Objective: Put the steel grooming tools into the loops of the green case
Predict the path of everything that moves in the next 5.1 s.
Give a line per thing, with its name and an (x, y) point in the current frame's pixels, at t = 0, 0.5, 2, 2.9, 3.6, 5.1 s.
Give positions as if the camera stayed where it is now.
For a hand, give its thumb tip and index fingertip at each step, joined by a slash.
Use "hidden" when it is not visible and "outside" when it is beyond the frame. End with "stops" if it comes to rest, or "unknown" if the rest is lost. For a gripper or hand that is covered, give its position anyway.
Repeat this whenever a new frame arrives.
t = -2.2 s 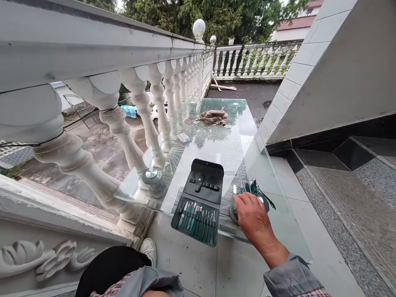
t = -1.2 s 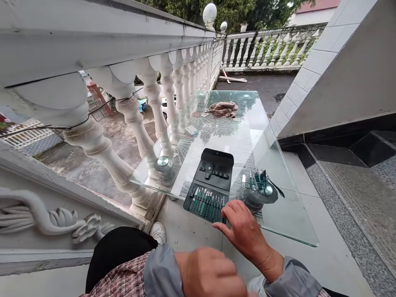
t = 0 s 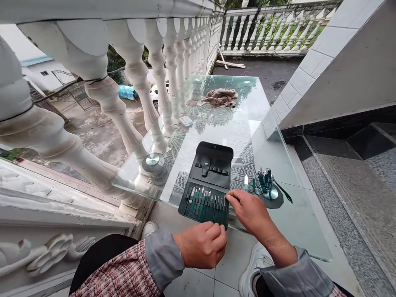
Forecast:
slim green-handled steel pick: (224, 207) (220, 205) (222, 195) (248, 208) hidden hidden
slim green-handled steel tool: hidden hidden (212, 207) (212, 207) (210, 208) (252, 210)
left hand: (226, 249)/(225, 238) (224, 246)/(226, 234) (216, 225)/(222, 245) (218, 221)/(221, 245) (219, 224)/(220, 245) (215, 219)/(220, 243)
right hand: (229, 195)/(227, 202) (219, 195)/(227, 203) (226, 179)/(230, 188) (243, 192)/(243, 193) (211, 196)/(216, 206) (251, 192)/(257, 203)

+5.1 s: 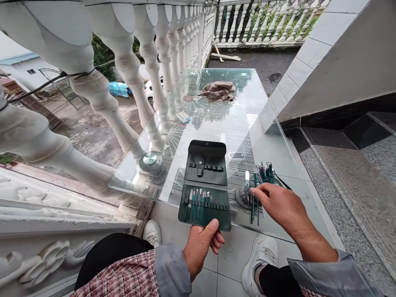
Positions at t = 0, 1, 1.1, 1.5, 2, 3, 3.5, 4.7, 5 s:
green tool case: (205, 184) (207, 188) (207, 188) (204, 187) (204, 186) (205, 188) (208, 188) (210, 189) (212, 192)
thin green-handled steel tool: (208, 204) (207, 205) (207, 205) (213, 198) (249, 204) hidden hidden hidden hidden
left hand: (217, 218)/(223, 242) (216, 222)/(221, 241) (217, 223)/(222, 244) (217, 225)/(226, 248) (219, 222)/(225, 247) (221, 226)/(224, 247) (222, 228)/(226, 250) (207, 218)/(208, 220) (209, 219)/(209, 223)
right hand: (252, 188)/(259, 199) (208, 197)/(211, 202) (208, 197)/(211, 201) (210, 184)/(214, 189) (247, 187)/(256, 194) (213, 197)/(217, 204) unknown

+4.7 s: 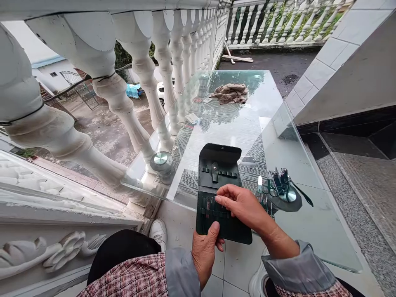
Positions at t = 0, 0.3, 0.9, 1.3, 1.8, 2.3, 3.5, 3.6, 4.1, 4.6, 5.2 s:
green tool case: (222, 192) (223, 194) (230, 189) (239, 196) (228, 190) (232, 190) (230, 194) (231, 193) (231, 194) (231, 193) (221, 187)
green-handled steel cuticle pusher: (215, 210) (216, 210) (232, 196) (243, 190) (261, 208) hidden hidden hidden hidden hidden hidden
pointed steel blade with green handle: (221, 203) (221, 203) (221, 203) (221, 203) (221, 203) (221, 203) (221, 208) (221, 206) (220, 204) (238, 184) (262, 208)
left hand: (219, 221)/(218, 223) (221, 223)/(219, 226) (218, 215)/(227, 238) (221, 220)/(227, 239) (211, 213)/(223, 237) (216, 215)/(228, 239) (224, 225)/(227, 240) (222, 224)/(231, 243) (223, 225)/(233, 242) (220, 221)/(233, 244) (215, 217)/(228, 241)
right hand: (217, 198)/(218, 199) (214, 199)/(217, 203) (231, 176)/(233, 181) (247, 170)/(249, 174) (260, 192)/(264, 198) (228, 191)/(224, 187) (215, 197)/(214, 198) (216, 196)/(215, 195) (217, 193)/(216, 190) (239, 172)/(239, 171) (264, 192)/(258, 192)

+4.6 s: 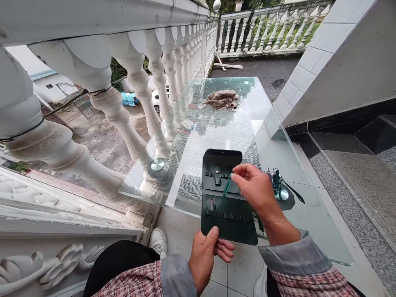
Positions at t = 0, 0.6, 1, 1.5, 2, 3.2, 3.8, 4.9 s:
green tool case: (226, 196) (216, 190) (215, 190) (220, 191) (221, 193) (215, 185) stops
wide steel nail file with green handle: (212, 205) (212, 205) (212, 205) (212, 205) (212, 206) hidden (245, 210) (245, 210)
pointed steel blade with green handle: (227, 186) (254, 208) hidden hidden hidden hidden hidden hidden
left hand: (217, 224)/(231, 246) (212, 220)/(225, 243) (207, 219)/(217, 240) (214, 221)/(226, 246) (220, 226)/(229, 252) (206, 208)/(218, 233) (232, 226)/(236, 244) (184, 172)/(192, 184)
right hand: (232, 175)/(233, 174) (258, 192)/(253, 193) (253, 200)/(244, 204) (236, 195)/(228, 194) (210, 199)/(209, 199) (251, 186)/(251, 187) (258, 191)/(252, 192) (267, 200)/(263, 203)

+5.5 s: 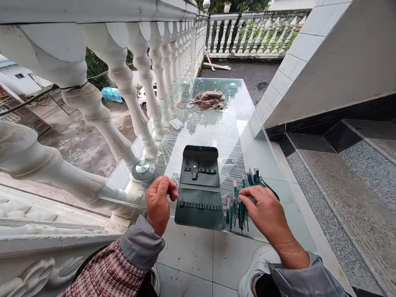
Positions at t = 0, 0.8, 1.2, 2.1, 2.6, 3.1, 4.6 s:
wide steel nail file with green handle: (228, 210) (228, 210) (228, 210) (226, 217) (226, 221) (226, 217) (182, 194)
left hand: (165, 177)/(174, 189) (168, 177)/(177, 188) (169, 177)/(177, 189) (168, 176)/(176, 188) (173, 176)/(180, 189) (217, 210)/(214, 225) (184, 188)/(180, 192)
right hand: (242, 195)/(241, 197) (275, 187)/(272, 185) (252, 194)/(248, 193) (220, 233)/(221, 217) (236, 240)/(224, 229) (245, 246)/(227, 228) (205, 237)/(194, 231)

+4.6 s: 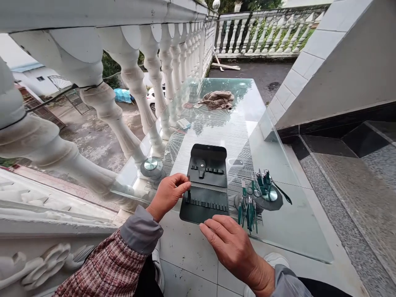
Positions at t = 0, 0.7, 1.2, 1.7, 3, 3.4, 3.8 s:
wide steel nail file with green handle: (189, 191) (187, 190) (186, 193) (188, 196) (212, 201) (211, 197) (210, 198)
left hand: (191, 184)/(187, 188) (188, 184)/(186, 187) (188, 187)/(186, 191) (189, 188)/(187, 193) (212, 191)/(209, 198) (210, 187)/(207, 193) (209, 186)/(206, 192)
right hand: (211, 234)/(200, 227) (210, 231)/(198, 226) (208, 229)/(198, 226) (208, 226)/(199, 224) (238, 181)/(236, 183) (245, 176)/(241, 177) (283, 171)/(279, 168)

